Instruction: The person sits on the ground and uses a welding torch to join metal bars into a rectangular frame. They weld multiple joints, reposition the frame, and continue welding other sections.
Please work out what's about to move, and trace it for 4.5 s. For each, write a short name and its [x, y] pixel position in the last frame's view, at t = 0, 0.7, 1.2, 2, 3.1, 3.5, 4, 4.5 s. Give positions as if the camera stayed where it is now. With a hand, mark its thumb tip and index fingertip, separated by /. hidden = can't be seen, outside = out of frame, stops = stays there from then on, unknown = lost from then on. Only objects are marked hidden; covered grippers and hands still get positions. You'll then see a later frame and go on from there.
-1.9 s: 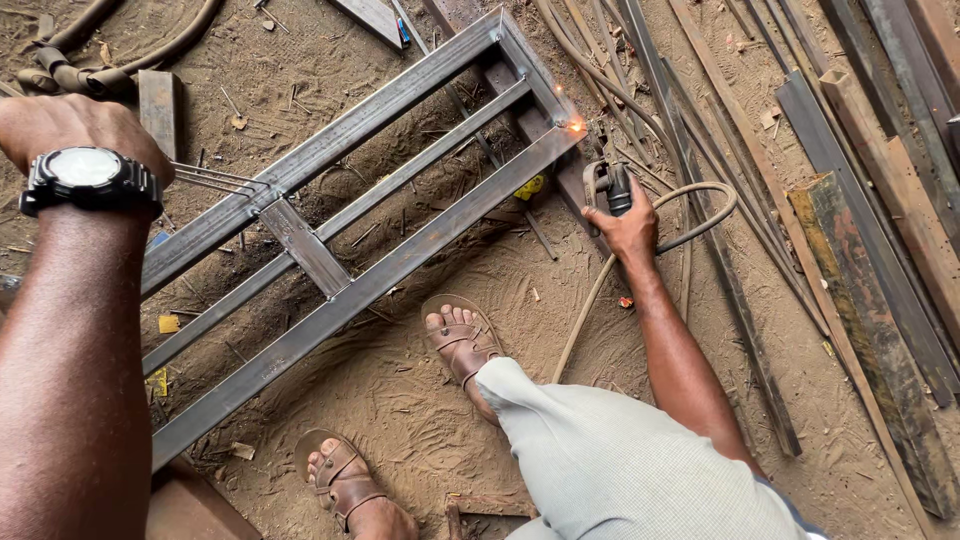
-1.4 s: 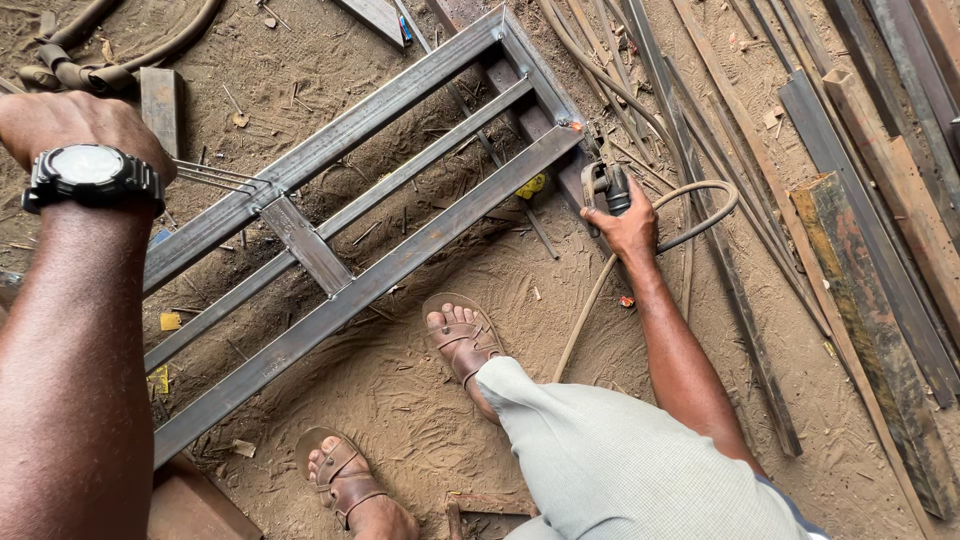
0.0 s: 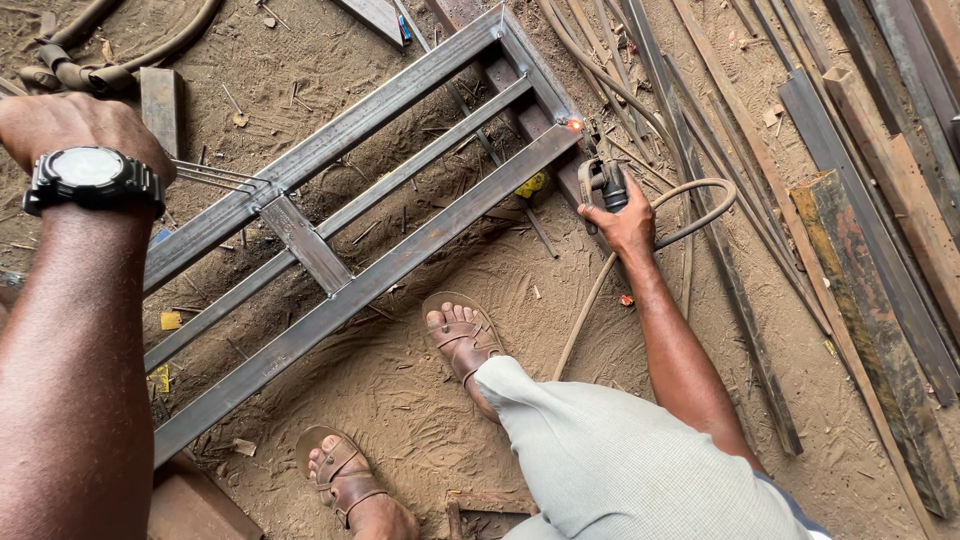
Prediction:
right hand: [582, 205]/[623, 171] [573, 204]/[622, 164] [578, 199]/[612, 170] [577, 205]/[614, 171] [585, 204]/[613, 189] stops

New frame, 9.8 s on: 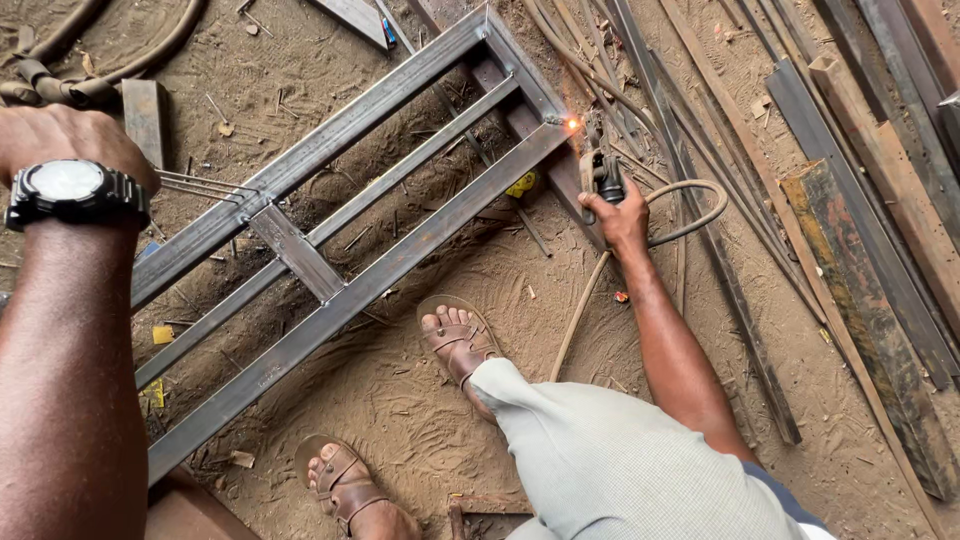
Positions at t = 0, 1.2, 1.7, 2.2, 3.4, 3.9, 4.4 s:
welding electrode holder with cable: [603, 175] [599, 177] [601, 176] [599, 178] [657, 204] [640, 219] [541, 238]
bunch of thin welding rods: [198, 185] [198, 184] [199, 186] [200, 186] [194, 187] [188, 237] [413, 236]
left hand: [117, 165]/[77, 161] [114, 163]/[71, 169] [112, 151]/[69, 160] [110, 148]/[74, 165] [141, 175]/[100, 191] [188, 251]/[167, 240] [412, 248]/[396, 245]
right hand: [585, 194]/[604, 186] [581, 200]/[603, 187] [586, 197]/[603, 190] [583, 199]/[602, 188] [677, 226]/[684, 221] [643, 249]/[663, 220] [555, 267]/[553, 246]

